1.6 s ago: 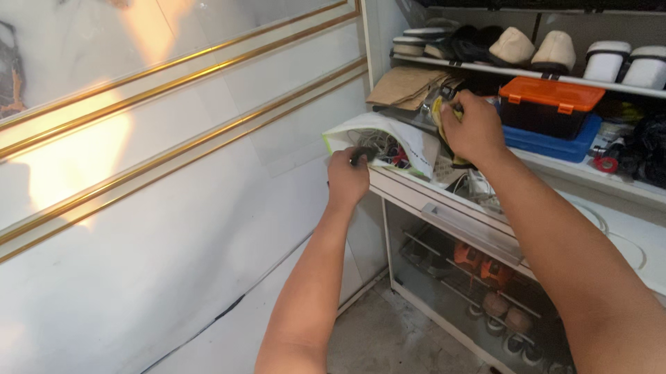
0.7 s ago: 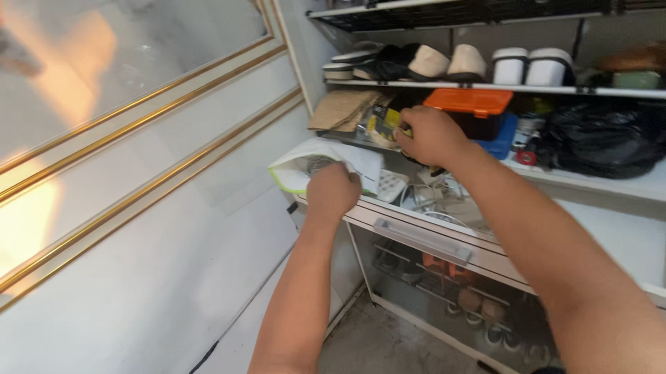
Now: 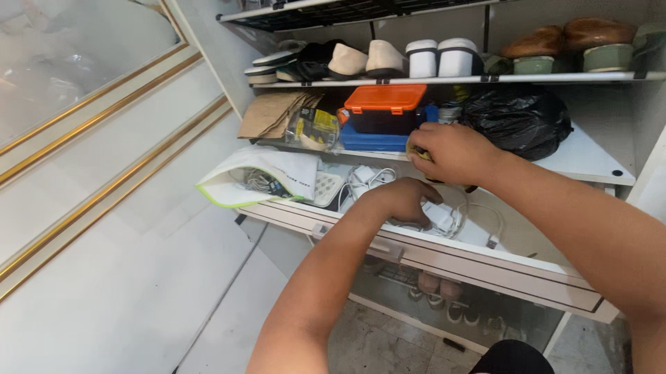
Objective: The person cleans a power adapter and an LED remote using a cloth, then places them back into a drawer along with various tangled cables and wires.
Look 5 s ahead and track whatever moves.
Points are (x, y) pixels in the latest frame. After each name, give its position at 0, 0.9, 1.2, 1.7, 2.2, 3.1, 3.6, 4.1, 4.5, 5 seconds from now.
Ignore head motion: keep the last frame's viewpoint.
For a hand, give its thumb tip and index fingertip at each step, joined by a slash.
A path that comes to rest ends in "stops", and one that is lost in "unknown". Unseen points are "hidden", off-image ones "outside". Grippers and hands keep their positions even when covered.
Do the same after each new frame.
yellow-green cleaning cloth: (418, 152) (358, 170) (340, 170) (313, 208) (324, 207) (333, 204) (353, 214) (341, 217) (304, 217) (317, 204)
white power adapter: (437, 215) (347, 179) hidden hidden hidden (328, 207) (323, 214) (307, 211) (294, 193) (301, 187)
left hand: (427, 229)/(440, 203) (356, 174)/(345, 150) (324, 181)/(347, 164) (297, 213)/(317, 194) (302, 206)/(334, 191) (321, 211)/(339, 197) (340, 214)/(313, 197) (275, 213)/(294, 187) (272, 196)/(298, 169) (285, 195)/(309, 163)
right hand: (412, 162)/(417, 154) (361, 173)/(366, 162) (330, 180)/(338, 173) (312, 213)/(323, 212) (332, 210)/(342, 215) (332, 184)/(338, 193) (335, 195)/(344, 196) (333, 203)/(341, 205) (303, 220)/(310, 217) (313, 209)/(321, 204)

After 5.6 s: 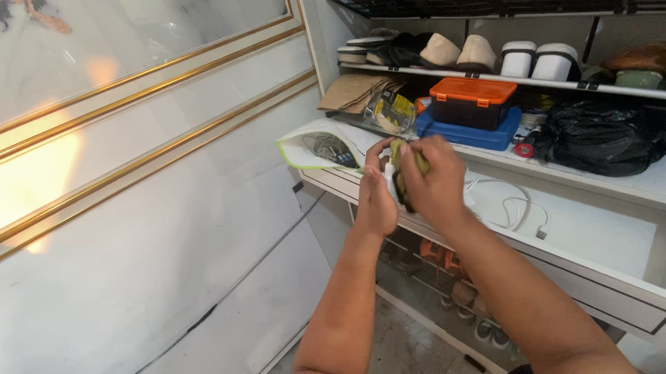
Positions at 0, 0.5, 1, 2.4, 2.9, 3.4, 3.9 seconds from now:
yellow-green cleaning cloth: (405, 166) (424, 202) (394, 176) (402, 173) (431, 170) (407, 169) (404, 175)
white power adapter: (389, 179) (392, 193) hidden hidden (394, 169) (388, 174) (388, 177)
left hand: (364, 168)/(394, 138) (364, 176)/(392, 135) (353, 169)/(387, 138) (382, 159)/(384, 163) (375, 167)/(396, 161) (370, 160)/(397, 167) (373, 158)/(396, 160)
right hand: (393, 162)/(402, 158) (409, 180)/(408, 181) (391, 180)/(398, 173) (398, 176)/(404, 170) (437, 158)/(436, 161) (398, 166)/(407, 169) (396, 173)/(406, 176)

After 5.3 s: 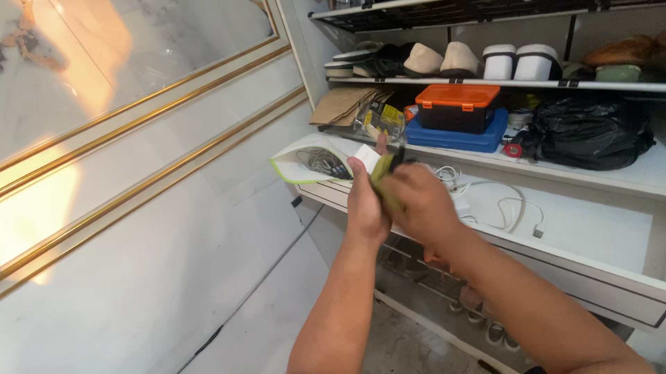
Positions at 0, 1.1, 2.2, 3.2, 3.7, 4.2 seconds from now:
yellow-green cleaning cloth: (385, 182) (407, 167) (400, 171) (386, 183) (382, 185) (387, 164)
left hand: (349, 160)/(385, 139) (360, 151)/(376, 146) (363, 147)/(374, 146) (330, 160)/(365, 142) (353, 166)/(375, 151) (366, 172)/(385, 154)
right hand: (388, 193)/(384, 175) (394, 172)/(401, 170) (395, 180)/(402, 160) (382, 190)/(380, 178) (371, 165)/(377, 162) (398, 153)/(397, 155)

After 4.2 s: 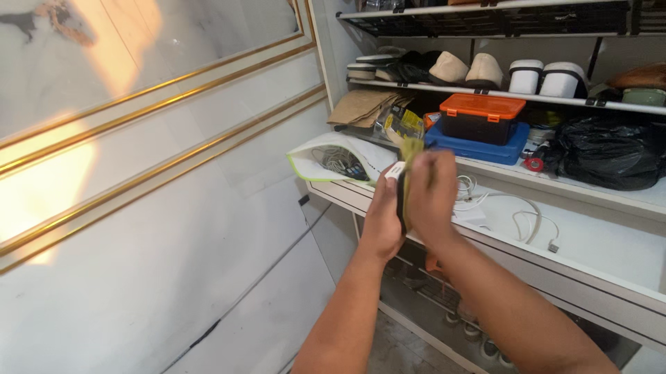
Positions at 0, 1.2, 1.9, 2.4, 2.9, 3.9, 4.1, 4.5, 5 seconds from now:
yellow-green cleaning cloth: (409, 171) (420, 203) (423, 186) (415, 201) (447, 180) (387, 181) (390, 171) (409, 189) (402, 213)
white power adapter: (394, 171) (399, 184) (400, 179) (399, 173) (387, 177) hidden hidden (399, 171) (391, 185)
left hand: (386, 178)/(405, 162) (401, 186)/(415, 199) (390, 175)/(412, 171) (385, 168)/(402, 153) (374, 169)/(391, 159) (377, 187)/(398, 177) (381, 184)/(396, 170) (377, 185)/(399, 160) (381, 185)/(403, 172)
right hand: (421, 162)/(419, 164) (413, 174)/(425, 173) (413, 196)/(425, 188) (404, 200)/(418, 184) (442, 173)/(439, 169) (394, 190)/(394, 167) (393, 180)/(398, 160) (397, 186)/(406, 171) (392, 216)/(399, 199)

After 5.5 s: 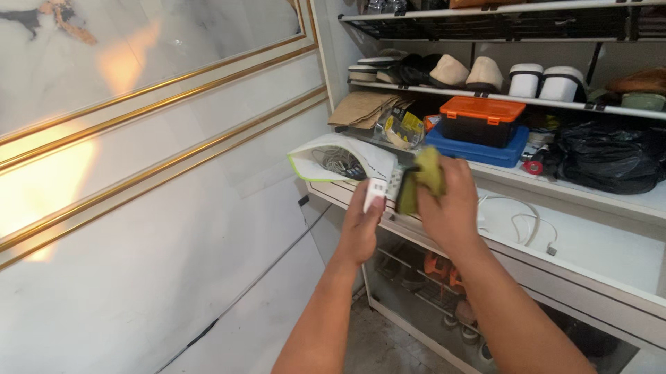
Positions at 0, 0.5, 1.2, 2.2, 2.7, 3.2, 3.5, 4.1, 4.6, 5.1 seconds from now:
yellow-green cleaning cloth: (421, 177) (388, 189) (385, 160) (393, 192) (386, 198) (387, 196) (370, 181) (379, 194) (369, 196) (379, 208)
white power adapter: (375, 194) (372, 188) (368, 180) (367, 164) (362, 168) (350, 180) (346, 179) (346, 189) (349, 182) (348, 180)
left hand: (380, 198)/(382, 185) (367, 190)/(385, 196) (355, 177)/(389, 167) (344, 166)/(374, 149) (340, 166)/(359, 151) (326, 175)/(348, 166) (334, 169)/(374, 154) (339, 179)/(346, 179) (334, 179)/(341, 175) (335, 178)/(334, 171)
right hand: (419, 185)/(423, 169) (386, 190)/(393, 198) (388, 167)/(396, 164) (393, 195)/(393, 188) (382, 205)/(383, 196) (391, 208)/(389, 197) (374, 194)/(375, 180) (374, 194)/(375, 191) (367, 215)/(369, 198) (375, 195)/(369, 194)

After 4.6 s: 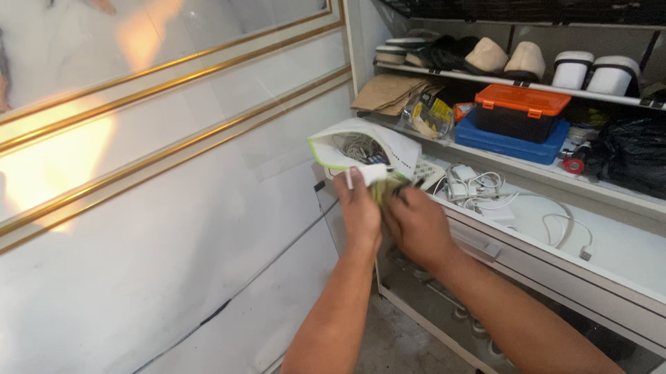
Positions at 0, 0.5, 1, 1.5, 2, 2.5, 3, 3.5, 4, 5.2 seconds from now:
yellow-green cleaning cloth: (388, 190) (399, 204) (378, 210) (358, 187) (376, 155) (418, 122) (438, 122) (471, 142) (487, 179) (499, 161)
white power adapter: (367, 175) (366, 172) (347, 181) (341, 183) (352, 172) hidden hidden hidden hidden hidden
small white charger block: (463, 172) (463, 172) (463, 172) (463, 172) (463, 172) hidden hidden hidden hidden (459, 155)
left hand: (352, 171)/(358, 167) (353, 170)/(351, 162) (340, 174)/(348, 171) (320, 176)/(349, 165) (348, 166)/(346, 157) (380, 168)/(362, 152) (379, 167)/(375, 163) (450, 163)/(449, 158) (445, 183)/(457, 168) (470, 159)/(467, 150)
right hand: (385, 210)/(388, 192) (395, 190)/(388, 188) (386, 189)/(384, 197) (358, 185)/(358, 184) (383, 131)/(380, 143) (416, 123)/(428, 120) (430, 134)/(443, 130) (472, 148)/(473, 139) (490, 187)/(488, 178) (498, 163)/(503, 154)

